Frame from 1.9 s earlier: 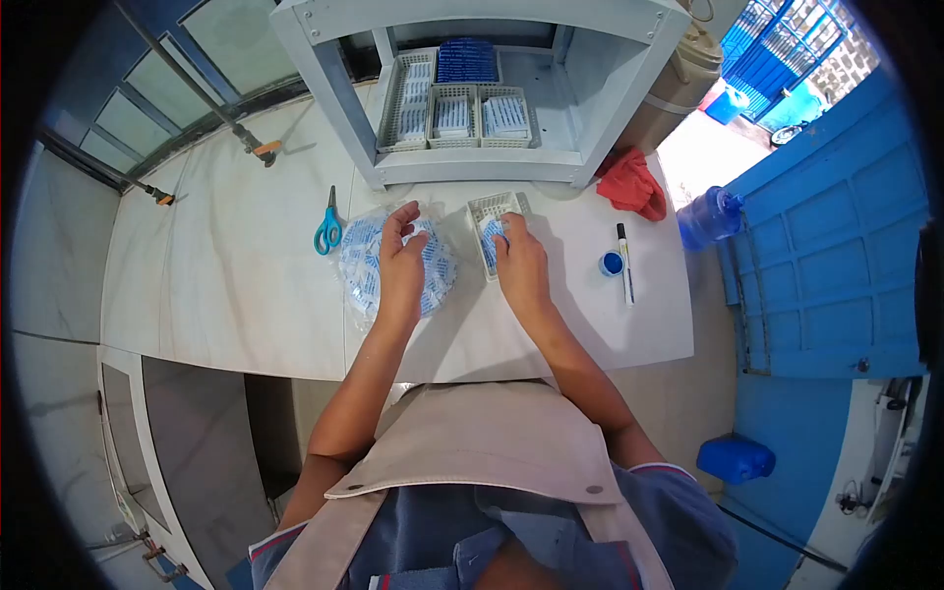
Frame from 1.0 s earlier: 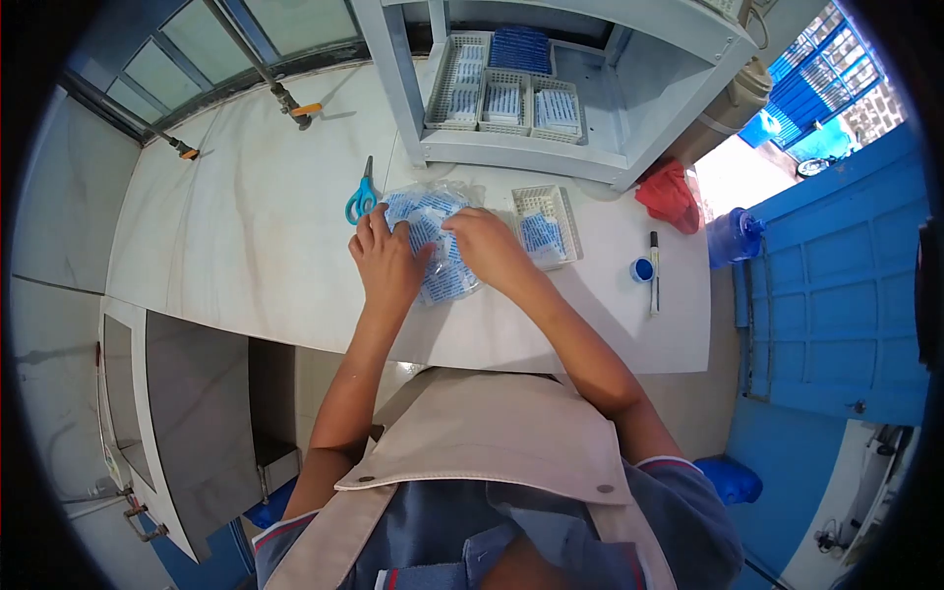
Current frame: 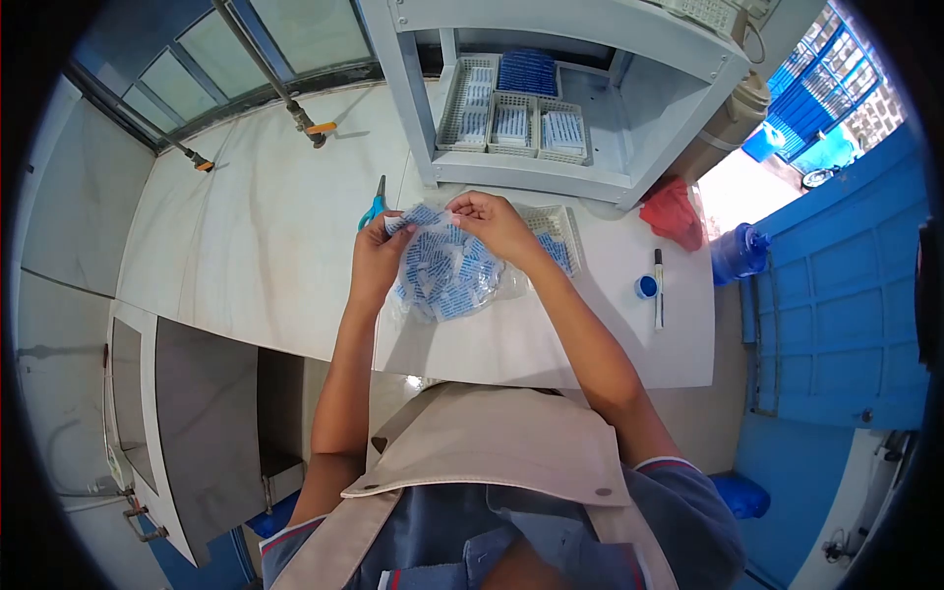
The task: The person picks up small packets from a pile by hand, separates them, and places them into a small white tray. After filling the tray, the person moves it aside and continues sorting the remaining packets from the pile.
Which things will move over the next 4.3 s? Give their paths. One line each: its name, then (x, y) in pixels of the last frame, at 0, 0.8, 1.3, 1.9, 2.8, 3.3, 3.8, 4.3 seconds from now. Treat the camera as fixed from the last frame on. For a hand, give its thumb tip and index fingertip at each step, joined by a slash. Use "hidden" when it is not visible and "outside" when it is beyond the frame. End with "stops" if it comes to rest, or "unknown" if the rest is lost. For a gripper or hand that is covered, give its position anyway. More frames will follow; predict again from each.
right hand: (450, 221)/(447, 213) (552, 231)/(548, 226) (561, 243)/(543, 229) (441, 234)/(444, 209) (432, 231)/(442, 208) (430, 234)/(444, 219) (436, 233)/(442, 210) (439, 229)/(439, 219)

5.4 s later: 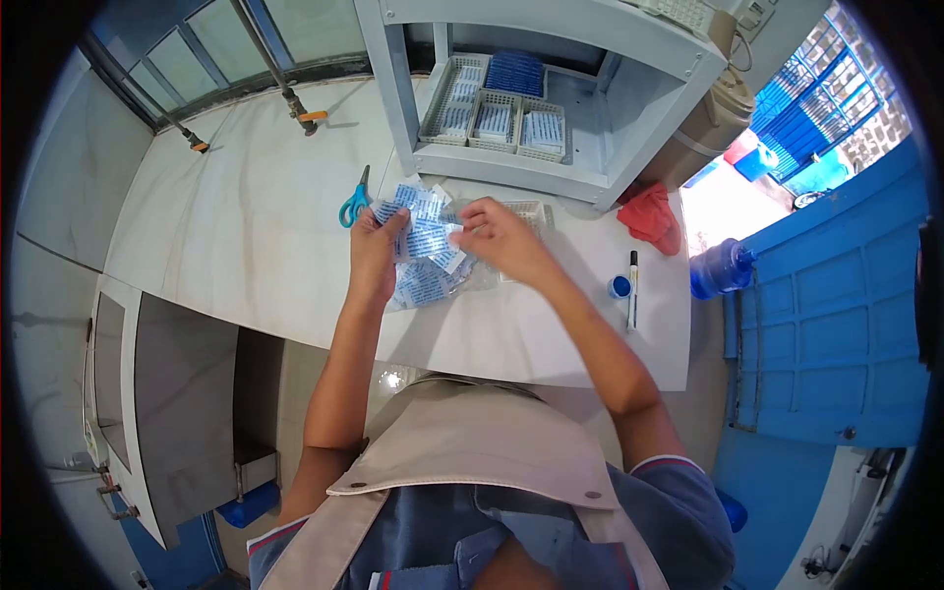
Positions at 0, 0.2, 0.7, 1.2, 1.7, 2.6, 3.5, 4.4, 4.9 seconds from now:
bunch of blue-and-white packets: (415, 224) (419, 218) (384, 214) (367, 216) (363, 211) (351, 209) (359, 211) (392, 229) (397, 232)
small blue-and-white packet: hidden (444, 236) (442, 222) (427, 216) (404, 228) (403, 221) (404, 218) (517, 242) (525, 242)
left hand: (405, 210)/(405, 202) (410, 211)/(412, 202) (374, 208)/(373, 200) (362, 212)/(358, 202) (367, 213)/(362, 204) (354, 209)/(356, 201) (354, 211)/(363, 207) (391, 228)/(392, 217) (393, 231)/(395, 221)
right hand: (459, 232)/(460, 221) (450, 240)/(456, 232) (456, 222)/(455, 223) (439, 221)/(436, 225) (411, 231)/(417, 226) (419, 223)/(418, 215) (418, 227)/(423, 212) (522, 244)/(515, 242) (530, 237)/(516, 231)

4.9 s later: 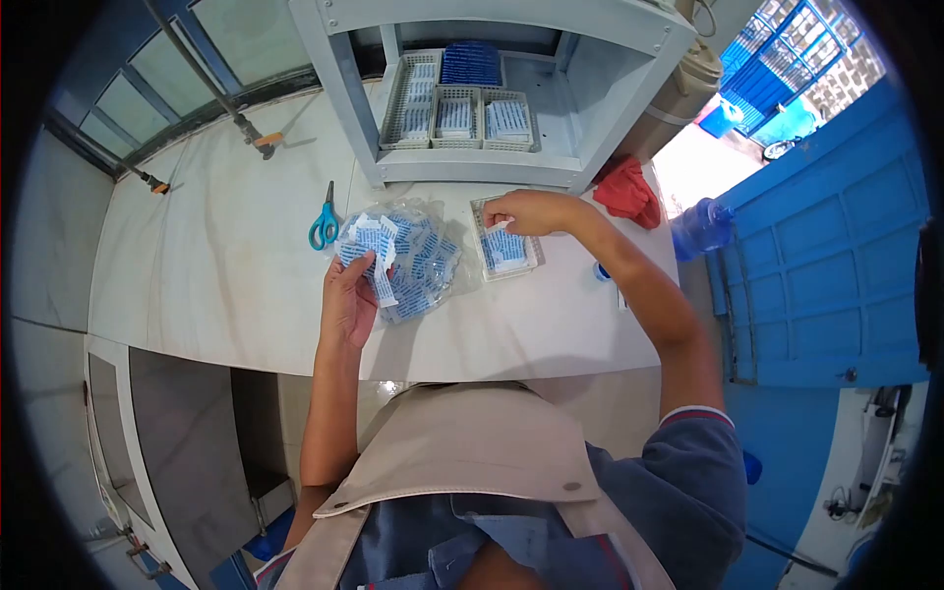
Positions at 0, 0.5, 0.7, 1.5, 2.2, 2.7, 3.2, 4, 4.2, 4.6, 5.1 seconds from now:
bunch of blue-and-white packets: (372, 251) (376, 251) (379, 250) (392, 237) (383, 239) (372, 245) (378, 239) (373, 244) (369, 242) (349, 238) (338, 249)
small blue-and-white packet: hidden hidden hidden hidden hidden hidden (366, 202) (380, 221) (377, 234) (371, 232) (393, 238)
left hand: (368, 251)/(369, 239) (375, 256)/(373, 242) (377, 255)/(374, 239) (397, 250)/(387, 226) (380, 258)/(378, 234) (362, 252)/(372, 230) (375, 253)/(381, 236) (364, 251)/(372, 233) (360, 249)/(368, 230) (354, 247)/(359, 223) (344, 250)/(354, 225)
right hand: (509, 232)/(493, 229) (508, 233)/(484, 227) (512, 235)/(488, 227) (412, 228)/(415, 210) (397, 202)/(390, 190) (378, 209)/(372, 204) (376, 185)/(374, 178) (380, 223)/(371, 209) (383, 221)/(377, 211) (383, 223)/(381, 214) (397, 214)/(397, 206)

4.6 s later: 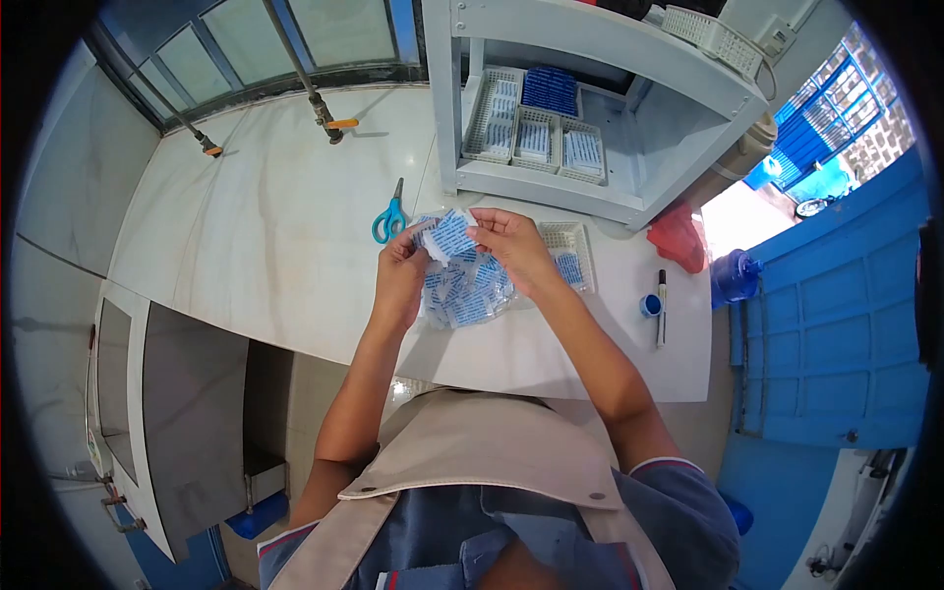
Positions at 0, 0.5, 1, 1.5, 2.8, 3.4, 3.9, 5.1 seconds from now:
small blue-and-white packet: (453, 235) (476, 244) (554, 253) (563, 268) (569, 268) hidden hidden hidden
left hand: (431, 246)/(439, 224) (423, 247)/(435, 225) (535, 248)/(549, 227) (492, 252)/(495, 218) (549, 259)/(555, 247) (460, 236)/(462, 230) (436, 275)/(434, 261) (433, 245)/(431, 254)
right hand: (468, 228)/(464, 219) (485, 223)/(484, 214) (561, 236)/(556, 228) (566, 265)/(558, 250) (567, 290)/(577, 258) (517, 255)/(514, 245) (458, 268)/(460, 262) (462, 256)/(454, 238)

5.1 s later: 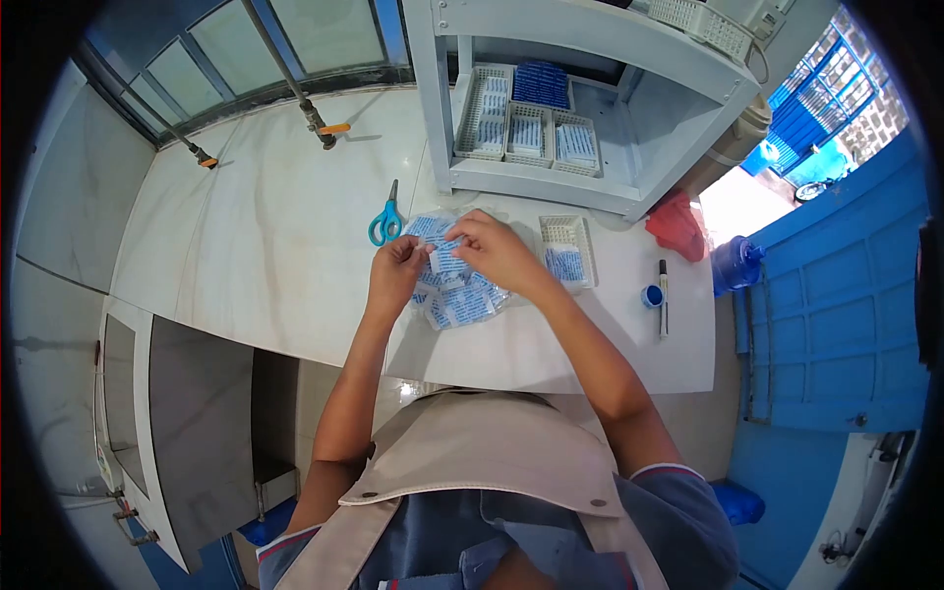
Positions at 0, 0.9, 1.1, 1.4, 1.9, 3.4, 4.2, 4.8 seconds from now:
left hand: (429, 245)/(427, 254) (440, 261)/(440, 250) (438, 263)/(439, 251) (440, 264)/(442, 255) (422, 250)/(426, 255) (428, 259)/(430, 265) (421, 248)/(424, 243) (431, 256)/(437, 250)
right hand: (458, 255)/(449, 237) (476, 225)/(478, 223) (466, 256)/(469, 257) (456, 254)/(450, 239) (455, 256)/(456, 245) (463, 250)/(461, 245) (461, 253)/(462, 237) (473, 239)/(465, 219)

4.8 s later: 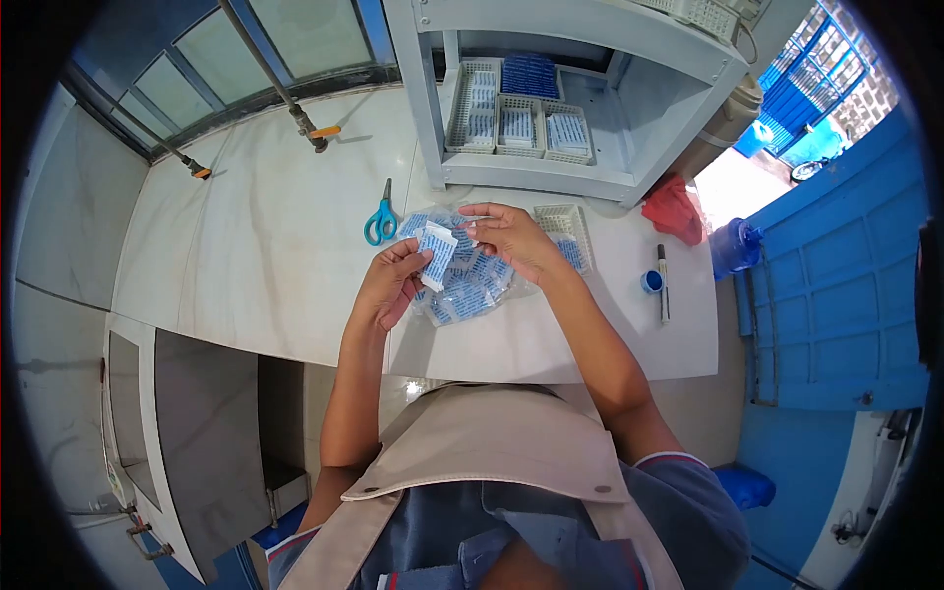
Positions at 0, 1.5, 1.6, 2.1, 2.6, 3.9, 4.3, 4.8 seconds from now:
bunch of blue-and-white packets: (437, 254) (590, 239) (592, 239) (561, 253) stops
bunch of blue-and-white packets: hidden hidden hidden hidden hidden (461, 209) (432, 209) (453, 223)
left hand: (427, 252)/(433, 246) (572, 240)/(575, 229) (555, 212)/(555, 200) (554, 249)/(560, 236) (485, 208)/(499, 200) (454, 222)/(448, 214) (432, 209)/(430, 217) (441, 210)/(449, 220)
right hand: (468, 233)/(459, 213) (597, 265)/(614, 241) (600, 261)/(613, 239) (569, 268)/(574, 252) (505, 261)/(499, 253) (465, 226)/(473, 209) (439, 227)/(450, 206) (460, 231)/(462, 224)

